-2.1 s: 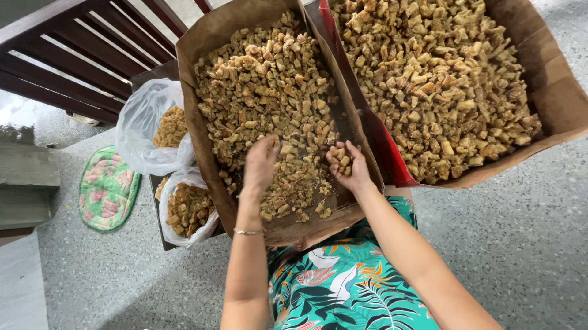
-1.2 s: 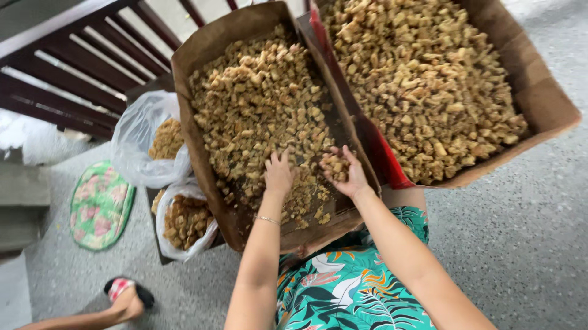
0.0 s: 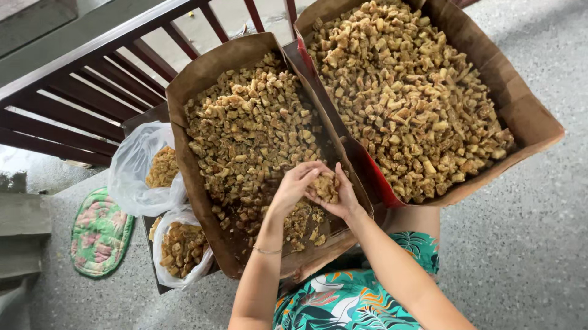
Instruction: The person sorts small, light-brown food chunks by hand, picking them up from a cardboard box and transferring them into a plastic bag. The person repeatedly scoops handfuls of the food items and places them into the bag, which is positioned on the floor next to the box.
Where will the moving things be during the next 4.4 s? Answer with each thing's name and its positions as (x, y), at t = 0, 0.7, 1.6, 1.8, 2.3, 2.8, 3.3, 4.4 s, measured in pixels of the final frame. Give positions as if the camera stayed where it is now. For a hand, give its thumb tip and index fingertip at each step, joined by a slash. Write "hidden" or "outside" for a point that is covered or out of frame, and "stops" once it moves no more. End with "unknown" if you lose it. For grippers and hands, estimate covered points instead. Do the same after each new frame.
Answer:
handful of light-brown food chunks: (325, 188) (326, 183) (332, 181) (327, 184) (328, 184) (324, 186) (354, 171) hidden
left hand: (317, 168)/(323, 164) (310, 168)/(310, 159) (293, 173)/(297, 172) (288, 169)/(300, 168) (315, 173)/(319, 166) (297, 180)/(295, 169) (306, 221)/(285, 197) (314, 168)/(319, 146)
right hand: (339, 163)/(314, 167) (336, 163)/(319, 161) (341, 165)/(332, 165) (341, 162)/(321, 163) (338, 161)/(314, 167) (329, 171)/(318, 166) (363, 150)/(350, 157) (339, 179)/(338, 178)

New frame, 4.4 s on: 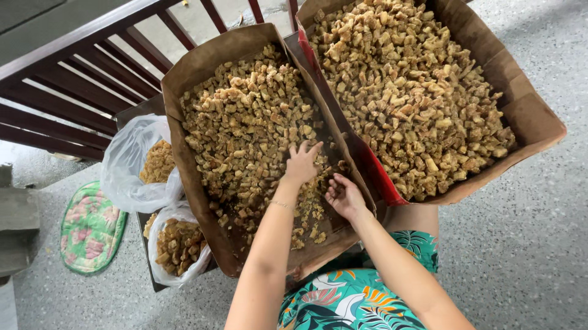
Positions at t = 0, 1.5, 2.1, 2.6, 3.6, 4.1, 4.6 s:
left hand: (314, 167)/(319, 144) (310, 151)/(313, 145) (337, 123)/(335, 130) (341, 134)/(344, 132) (345, 144)/(342, 145) (323, 164)/(322, 153) (306, 160)/(311, 147)
right hand: (339, 177)/(337, 177) (330, 173)/(324, 180) (322, 180)/(313, 182) (331, 171)/(320, 174) (326, 175)/(320, 177) (343, 170)/(330, 168) (337, 179)/(336, 186)

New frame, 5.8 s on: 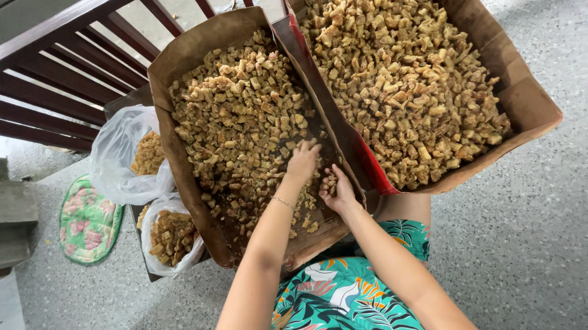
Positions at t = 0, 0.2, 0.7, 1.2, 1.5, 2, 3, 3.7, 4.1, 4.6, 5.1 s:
handful of light-brown food chunks: (330, 183) (328, 182) (317, 178) (325, 179) (324, 175) (323, 176) (315, 178) (321, 176) (322, 175) (317, 177) (315, 182)
left hand: (315, 160)/(319, 144) (303, 155)/(306, 154) (278, 161)/(287, 157) (285, 150)/(289, 142) (311, 158)/(317, 136) (313, 144)/(314, 143) (299, 168)/(302, 158) (278, 190)/(277, 177) (266, 189)/(264, 182) (270, 184)/(272, 181) (297, 175)/(300, 168)
right hand: (334, 166)/(328, 172) (334, 166)/(327, 170) (329, 158)/(312, 160) (334, 161)/(324, 165) (335, 161)/(325, 164) (336, 160)/(324, 162) (327, 160)/(310, 162) (331, 158)/(318, 156) (332, 158)/(322, 156) (333, 157)/(314, 156) (327, 159)/(308, 161)

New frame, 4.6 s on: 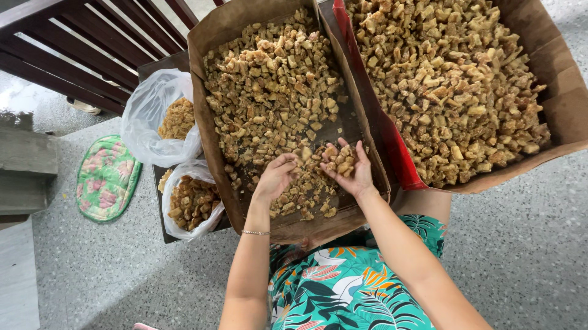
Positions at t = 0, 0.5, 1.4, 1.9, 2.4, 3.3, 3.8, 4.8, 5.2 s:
handful of light-brown food chunks: (341, 160) (339, 164) (340, 161) (352, 157) (352, 160) (351, 161) (349, 161) (424, 90) hidden
left hand: (294, 161)/(296, 158) (323, 154)/(328, 147) (302, 143)/(308, 139) (309, 152)/(315, 143) (307, 139)/(312, 134) (327, 151)/(333, 144) (343, 155)/(349, 153) (307, 181)/(290, 157) (307, 178)/(290, 155)
right hand: (361, 141)/(340, 139) (354, 142)/(334, 143) (360, 140)/(339, 138) (370, 140)/(360, 145) (370, 145)/(358, 145) (367, 146)/(356, 147) (365, 141)/(343, 139) (454, 61)/(427, 69) (444, 40)/(446, 41)

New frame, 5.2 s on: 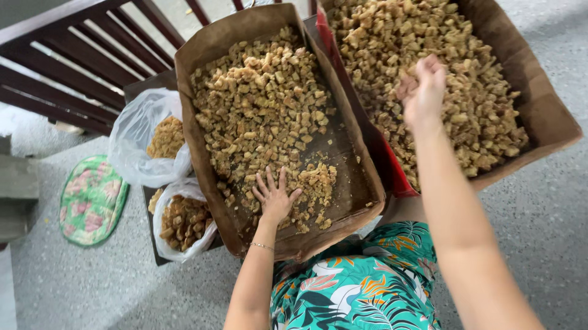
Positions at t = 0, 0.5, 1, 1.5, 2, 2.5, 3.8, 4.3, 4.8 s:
left hand: (300, 190)/(282, 167) (247, 158)/(243, 152) (255, 161)/(250, 151) (291, 163)/(296, 165) (308, 172)/(302, 150) (314, 165)/(311, 160) (276, 166)/(281, 149) (266, 160)/(271, 152) (282, 158)/(286, 139)
right hand: (422, 54)/(424, 54) (340, 163)/(336, 163) (341, 162)/(337, 162) (336, 159)/(323, 159) (330, 163)/(320, 157) (323, 168)/(317, 158) (341, 155)/(330, 155) (340, 156)/(324, 156) (334, 160)/(326, 160)

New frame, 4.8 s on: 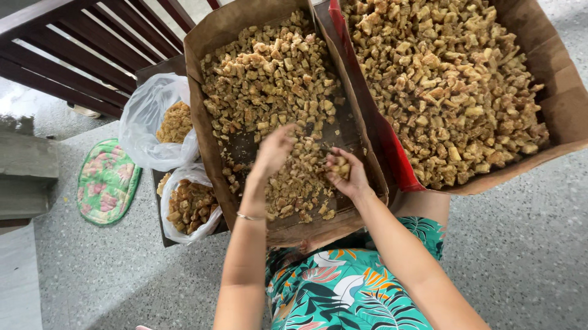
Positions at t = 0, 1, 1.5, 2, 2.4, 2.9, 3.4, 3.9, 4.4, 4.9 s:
handful of light-brown food chunks: (340, 168) (339, 163) (335, 166) (341, 161) (343, 161) (341, 163) (339, 162) (342, 160) (342, 156) (418, 97)
left hand: (290, 145)/(295, 126) (270, 141)/(287, 144) (318, 147)/(323, 138) (312, 142)/(320, 131) (297, 131)/(311, 136) (338, 153)/(342, 149) (330, 144)/(337, 137) (333, 146)/(342, 142) (306, 150)/(310, 142) (284, 178)/(259, 160)
right hand: (343, 149)/(335, 149) (353, 145)/(336, 144) (344, 148)/(329, 148) (355, 143)/(340, 140) (361, 142)/(343, 140) (357, 142)/(336, 140) (354, 143)/(334, 142) (358, 141)/(338, 139) (359, 141)/(343, 135) (450, 79)/(429, 87)

